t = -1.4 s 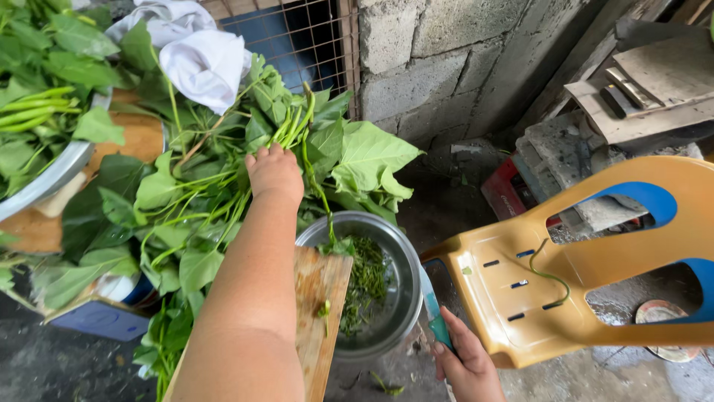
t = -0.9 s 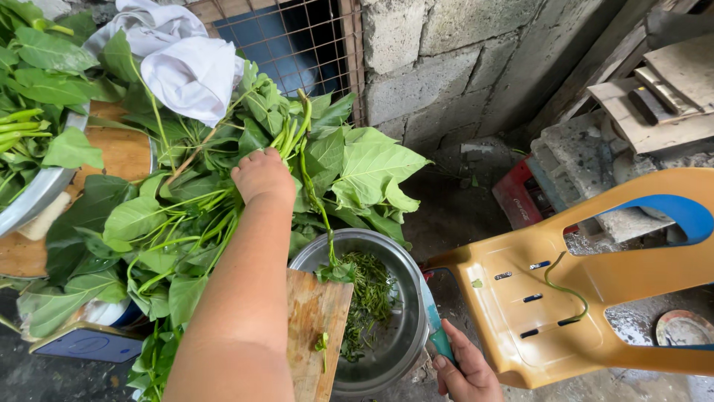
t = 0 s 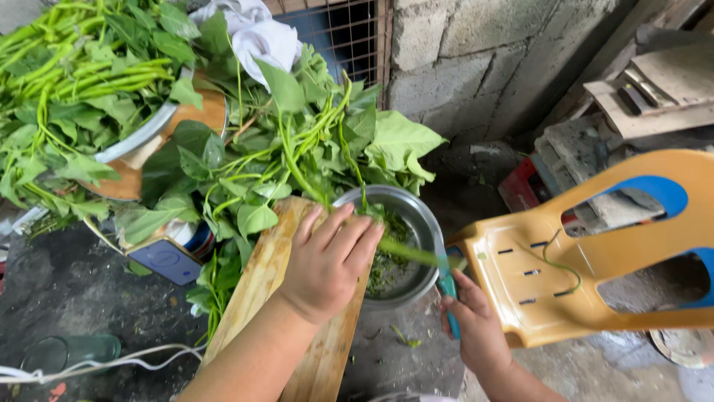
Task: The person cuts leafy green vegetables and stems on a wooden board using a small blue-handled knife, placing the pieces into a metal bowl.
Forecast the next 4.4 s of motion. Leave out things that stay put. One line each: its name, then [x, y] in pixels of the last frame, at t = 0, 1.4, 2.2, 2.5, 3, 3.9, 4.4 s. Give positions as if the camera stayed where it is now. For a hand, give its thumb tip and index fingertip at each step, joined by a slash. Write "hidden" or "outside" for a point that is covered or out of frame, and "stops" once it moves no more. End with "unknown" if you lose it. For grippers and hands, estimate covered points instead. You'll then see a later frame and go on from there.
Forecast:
small blue-handled knife: [446, 285] [352, 323] [359, 323] [350, 320] [343, 316] [354, 318] [335, 320]
thick green leafy stem: [326, 203] [293, 276] [326, 279] [325, 278] [324, 277] [296, 275] [311, 287]
left hand: [366, 244]/[377, 223] [320, 302]/[299, 300] [320, 307]/[317, 305] [318, 306]/[316, 302] [319, 305]/[316, 303] [280, 316]/[281, 304] [297, 335]/[299, 328]
right hand: [448, 301]/[451, 270] [359, 359]/[359, 320] [366, 349]/[366, 313] [356, 343]/[356, 311] [347, 341]/[349, 308] [360, 348]/[357, 312] [347, 350]/[343, 314]

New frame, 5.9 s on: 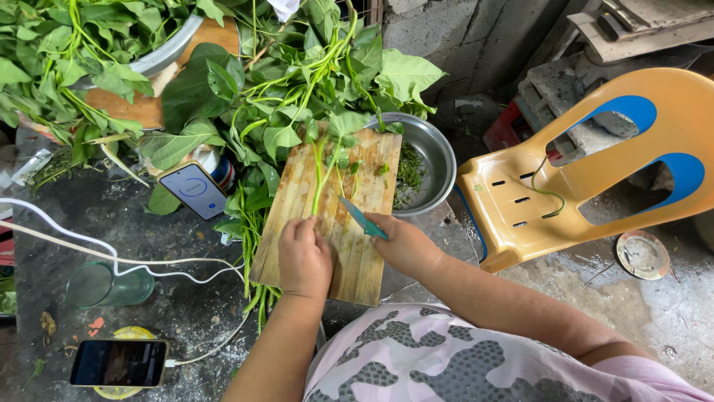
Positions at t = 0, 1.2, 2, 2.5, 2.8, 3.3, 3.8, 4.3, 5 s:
small blue-handled knife: [363, 220] [338, 200] [350, 198] [348, 200] [341, 200] [356, 209] [333, 214] [327, 211] [387, 205]
thick green leafy stem: [318, 190] [313, 184] [323, 198] [326, 200] [324, 206] [306, 217] [306, 223] [259, 227] [254, 217]
left hand: [314, 229]/[311, 216] [310, 236]/[311, 218] [314, 258]/[322, 249] [317, 260]/[327, 243] [306, 267]/[319, 248] [275, 266]/[275, 247] [276, 276]/[282, 253] [245, 265]/[245, 248] [330, 189]/[319, 174]
right hand: [375, 241]/[365, 213] [367, 232]/[350, 199] [361, 218]/[351, 192] [362, 224]/[351, 197] [369, 233]/[352, 199] [373, 233]/[360, 205] [364, 243]/[345, 212] [363, 244]/[341, 212] [394, 230]/[389, 199]

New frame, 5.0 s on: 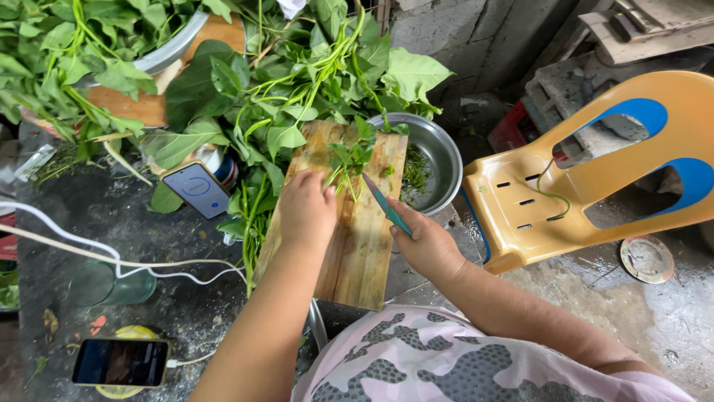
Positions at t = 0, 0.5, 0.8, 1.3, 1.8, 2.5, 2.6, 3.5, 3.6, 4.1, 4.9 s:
small blue-handled knife: [387, 207] [401, 208] [407, 207] [394, 206] [401, 192] [406, 205] [405, 200] [408, 191] [400, 197] [373, 210] [380, 220]
bunch of cut leaf sprigs: [349, 159] [344, 146] [347, 152] [252, 196] [253, 186] hidden hidden hidden hidden hidden hidden
thick green leafy stem: hidden hidden hidden hidden hidden [328, 63] [328, 60] [318, 174] [314, 182] [335, 178] [349, 197]
left hand: [330, 190]/[319, 175] [344, 183]/[331, 158] [337, 182]/[337, 174] [240, 211]/[230, 192] [328, 96]/[329, 85] [313, 82]/[314, 75] [315, 77]/[318, 73] [332, 198]/[318, 180] [324, 217]/[306, 189] [325, 228]/[319, 213] [350, 232]/[343, 221]
right hand: [394, 232]/[389, 200] [409, 235]/[405, 203] [415, 235]/[411, 202] [403, 229]/[398, 199] [410, 218]/[408, 188] [416, 228]/[413, 204] [413, 223]/[410, 201] [416, 224]/[415, 194] [408, 227]/[406, 197] [381, 241]/[380, 210] [385, 245]/[385, 213]

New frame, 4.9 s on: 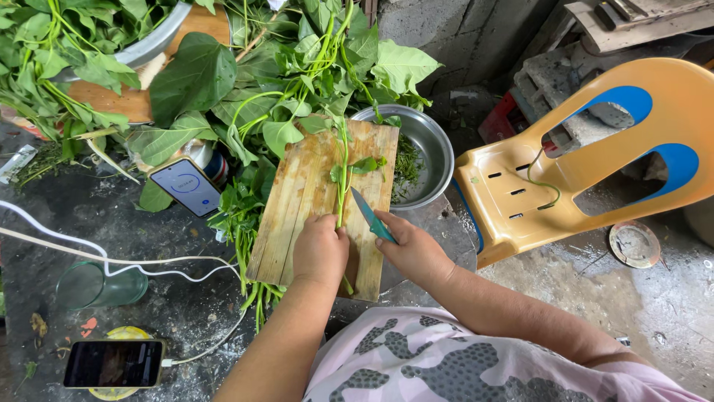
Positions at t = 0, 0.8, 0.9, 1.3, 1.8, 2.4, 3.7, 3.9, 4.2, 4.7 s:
small blue-handled knife: [373, 218] [357, 214] [362, 215] [380, 223] [362, 212] [355, 227] [348, 231] [350, 230] [360, 231] [365, 214]
thick green leafy stem: [341, 195] [335, 194] [339, 194] [335, 182] [329, 185] [328, 185] [325, 190] [327, 187] [334, 181] [314, 192]
left hand: [343, 230]/[336, 219] [336, 232]/[333, 225] [335, 226]/[325, 212] [335, 222]/[328, 209] [328, 234]/[328, 221] [329, 232]/[327, 218] [328, 232]/[326, 220] [331, 235]/[331, 231] [337, 231]/[337, 223] [308, 227]/[303, 215]
right hand: [378, 242]/[377, 210] [376, 240]/[361, 210] [378, 240]/[367, 209] [388, 248]/[380, 215] [371, 239]/[366, 209] [361, 245]/[354, 219] [356, 255]/[349, 227] [356, 253]/[346, 222] [374, 253]/[361, 223] [379, 239]/[372, 211]

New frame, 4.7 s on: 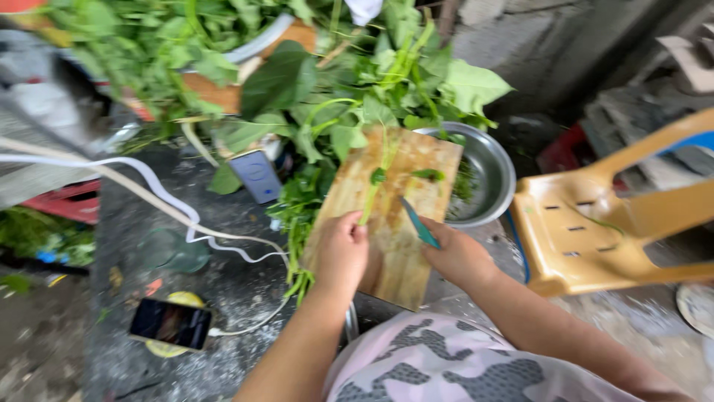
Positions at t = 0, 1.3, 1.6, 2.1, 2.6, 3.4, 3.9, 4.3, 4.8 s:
small blue-handled knife: [419, 224] [420, 211] [419, 209] [411, 202] [417, 216] [400, 199] [391, 203] [455, 218] [468, 220]
thick green leafy stem: [371, 195] [394, 200] [394, 202] [377, 196] [362, 205] [367, 224] [299, 191] [311, 207] hidden
bunch of cut leaf sprigs: hidden hidden hidden hidden hidden [418, 168] [418, 168] [418, 168] [404, 163]
left hand: [361, 228]/[358, 215] [376, 251]/[380, 233] [378, 253]/[382, 233] [354, 243]/[356, 224] [330, 242]/[332, 229] [338, 243]/[342, 232] [295, 223]/[288, 212] [416, 205]/[386, 164] [385, 179]/[389, 174]
right hand: [430, 252]/[427, 222] [424, 231]/[424, 202] [421, 231]/[418, 203] [432, 242]/[422, 205] [436, 245]/[422, 216] [434, 237]/[410, 198] [427, 245]/[406, 208] [458, 247]/[460, 214] [475, 250]/[475, 217]

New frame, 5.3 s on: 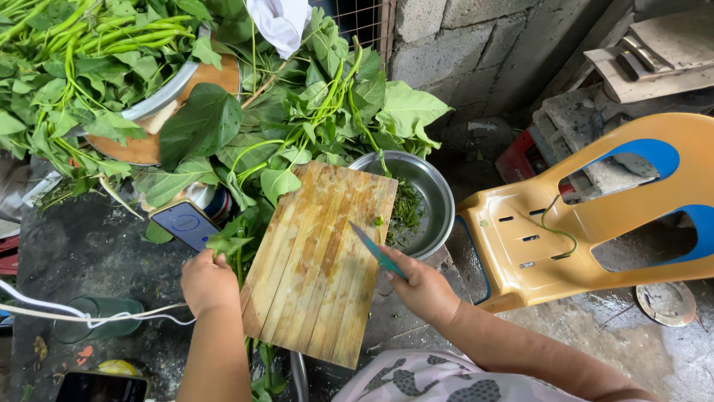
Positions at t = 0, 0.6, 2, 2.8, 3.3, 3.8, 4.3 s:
small blue-handled knife: [379, 252] [399, 213] [409, 70] [478, 114] [510, 131] [442, 167] [429, 177]
bunch of cut leaf sprigs: [229, 240] [250, 220] [249, 221] hidden hidden hidden hidden
thin dark green stem with small leaves: [365, 128] [365, 128] [389, 92] [443, 114] [467, 134] [426, 142] [411, 156]
left hand: [226, 259]/[228, 252] [243, 237]/[235, 240] [336, 221]/[321, 206] [295, 152]/[299, 138] [298, 155]/[302, 139] [390, 123]/[388, 108] [416, 143]/[404, 138]
right hand: [389, 277]/[384, 247] [394, 241]/[400, 221] [401, 101]/[407, 94] [463, 137]/[468, 128] [499, 159]/[500, 149] [431, 190]/[434, 181] [414, 200]/[421, 192]

